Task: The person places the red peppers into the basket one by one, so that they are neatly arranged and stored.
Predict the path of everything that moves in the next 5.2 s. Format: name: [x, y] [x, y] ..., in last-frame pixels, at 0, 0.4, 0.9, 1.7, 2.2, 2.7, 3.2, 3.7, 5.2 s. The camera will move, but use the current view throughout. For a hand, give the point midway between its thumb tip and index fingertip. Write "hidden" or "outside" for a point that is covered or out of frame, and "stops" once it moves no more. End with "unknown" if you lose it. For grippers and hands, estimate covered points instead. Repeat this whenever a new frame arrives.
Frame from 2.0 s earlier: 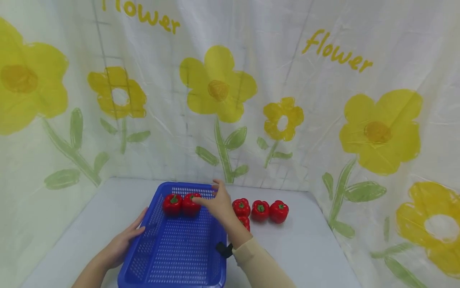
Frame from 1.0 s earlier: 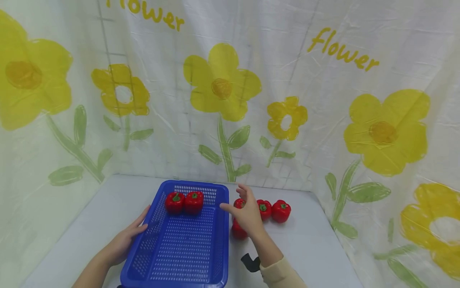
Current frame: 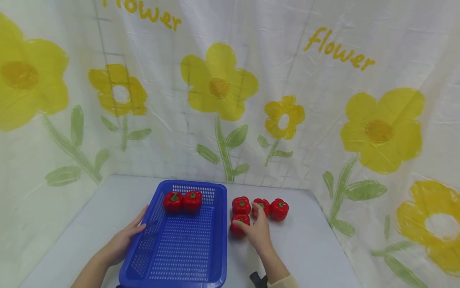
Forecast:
red bell pepper: [239, 226] [239, 226] [240, 223] [242, 224] [244, 218] [241, 207] [235, 203] [226, 201] [188, 201]
right hand: [241, 211] [241, 218] [239, 221] [241, 222] [244, 214] [240, 205] [235, 200] [224, 198] [187, 197]

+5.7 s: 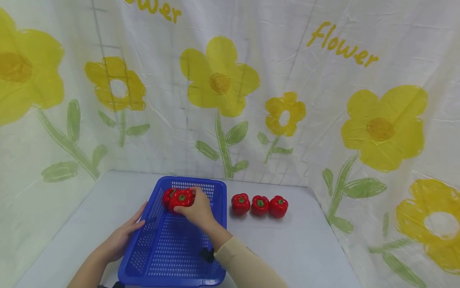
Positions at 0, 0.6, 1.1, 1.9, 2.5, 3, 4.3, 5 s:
red bell pepper: [181, 201] [172, 208] [168, 210] [166, 212] stops
right hand: [179, 198] [170, 205] [167, 207] [164, 209] [170, 202] [186, 193] [237, 194] [265, 195]

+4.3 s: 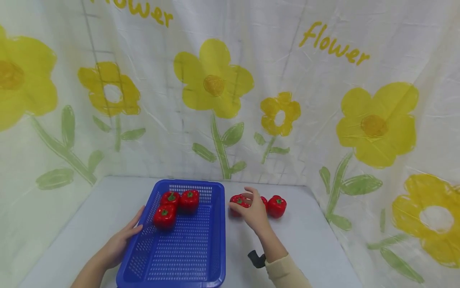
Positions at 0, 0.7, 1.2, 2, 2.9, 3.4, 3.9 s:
red bell pepper: [277, 206] [277, 206] [277, 206] [277, 206] [280, 197] [271, 195] [259, 195]
right hand: [235, 195] [262, 195] [276, 197] [277, 204] [279, 195] [270, 191] [257, 191]

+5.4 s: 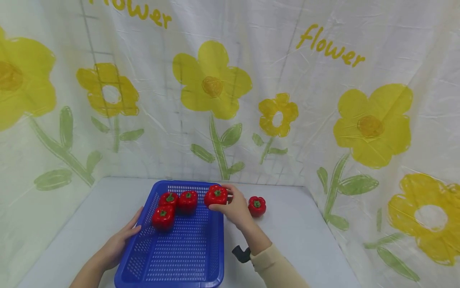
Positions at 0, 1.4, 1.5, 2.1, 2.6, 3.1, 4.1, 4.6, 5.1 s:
red bell pepper: [216, 197] [186, 209] [186, 209] [184, 214] [184, 216] stops
right hand: [213, 194] [183, 209] [183, 210] [182, 216] [186, 212] [186, 213] [208, 202] [243, 198] [256, 203]

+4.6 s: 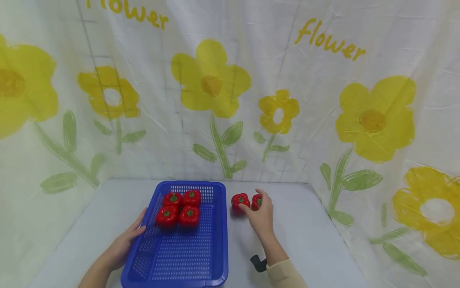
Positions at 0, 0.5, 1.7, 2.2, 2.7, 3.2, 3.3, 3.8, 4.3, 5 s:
red bell pepper: [257, 202] [257, 202] [263, 206] [262, 202] [258, 199] [247, 198] [243, 198] [225, 202] [211, 203] [183, 217]
right hand: [246, 196] [259, 201] [261, 204] [261, 199] [257, 196] [245, 195] [241, 195] [222, 200] [207, 201] [178, 216]

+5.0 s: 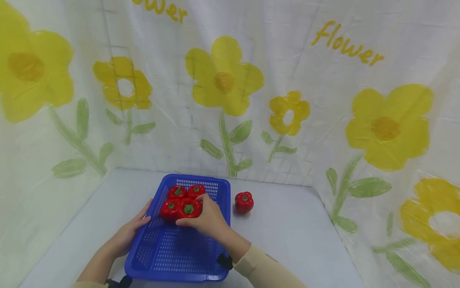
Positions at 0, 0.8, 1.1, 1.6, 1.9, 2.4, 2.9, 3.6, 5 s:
red bell pepper: [189, 210] [166, 225] [163, 226] [161, 226] [160, 227] [160, 229] [161, 231] [165, 232] [165, 232]
right hand: [184, 209] [164, 221] [161, 221] [159, 224] [159, 225] [159, 227] [159, 228] [161, 223] [242, 198]

